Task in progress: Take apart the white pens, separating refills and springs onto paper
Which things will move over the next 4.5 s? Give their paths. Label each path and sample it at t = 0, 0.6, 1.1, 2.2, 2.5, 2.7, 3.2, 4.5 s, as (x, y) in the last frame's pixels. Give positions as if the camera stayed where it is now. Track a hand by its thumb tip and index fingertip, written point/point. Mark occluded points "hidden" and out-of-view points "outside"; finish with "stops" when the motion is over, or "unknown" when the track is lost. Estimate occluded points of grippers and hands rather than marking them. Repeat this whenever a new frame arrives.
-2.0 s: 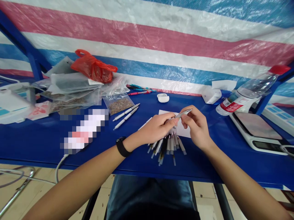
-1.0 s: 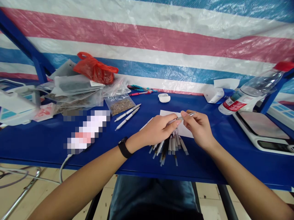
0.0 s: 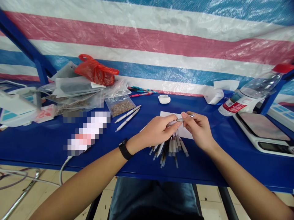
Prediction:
right hand: (181, 113)/(186, 129) (179, 115)/(184, 130) (182, 113)/(186, 128) (187, 112)/(185, 127) stops

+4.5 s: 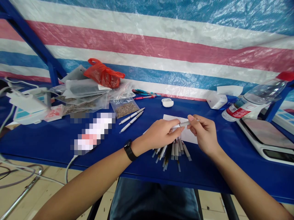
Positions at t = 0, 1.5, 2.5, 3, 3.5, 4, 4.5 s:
white pen: (184, 124) (143, 117) (131, 124) stops
white pen barrel: hidden (150, 129) (151, 127) (161, 107) (163, 113) stops
grey-white pen top half: (187, 151) (187, 151) (187, 151) (187, 151) (187, 151) (191, 139) hidden
left hand: (183, 130)/(176, 135) (135, 121)/(133, 121) (145, 130)/(145, 130) (154, 112)/(156, 115) (158, 116)/(161, 118) stops
right hand: (189, 116)/(189, 130) (183, 121)/(188, 129) (181, 122)/(186, 130) (180, 130)/(188, 137) (184, 147)/(191, 150) (190, 139)/(191, 141) (181, 147)/(180, 153)

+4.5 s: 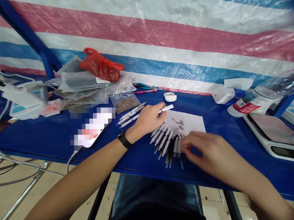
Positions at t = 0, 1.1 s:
white pen barrel: (167, 108) (170, 115)
left hand: (161, 112)/(164, 115) (165, 118)/(168, 120)
right hand: (185, 144)/(184, 150) (172, 177)/(174, 175)

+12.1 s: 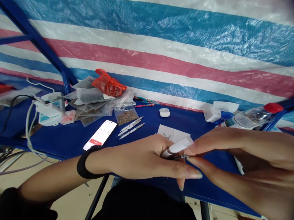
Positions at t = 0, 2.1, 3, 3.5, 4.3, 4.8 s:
white pen barrel: (178, 147) (162, 156) (136, 173) (148, 175) (157, 176) (164, 175)
grey-white pen top half: hidden hidden (173, 159) (211, 167) (204, 169) (180, 176)
black pen refill: hidden hidden (149, 171) (169, 171) (177, 172) hidden
left hand: (214, 184)/(179, 195) (170, 158)/(156, 164) (143, 168)/(139, 174) (158, 170)/(151, 189) (165, 170)/(158, 181) (170, 174)/(167, 187)

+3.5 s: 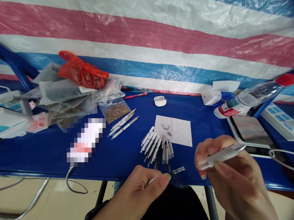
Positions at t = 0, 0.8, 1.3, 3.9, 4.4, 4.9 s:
white pen barrel: (152, 181) (162, 179) (171, 178) hidden hidden (168, 178)
grey-white pen top half: (221, 156) (218, 159) (190, 168) hidden hidden (176, 178)
black pen refill: (176, 171) (186, 170) hidden hidden hidden hidden
left hand: (164, 175)/(157, 195) (173, 173)/(165, 183) (179, 177)/(175, 189) unknown
right hand: (209, 158)/(211, 159) (202, 161)/(208, 163) (182, 172)/(181, 172) unknown

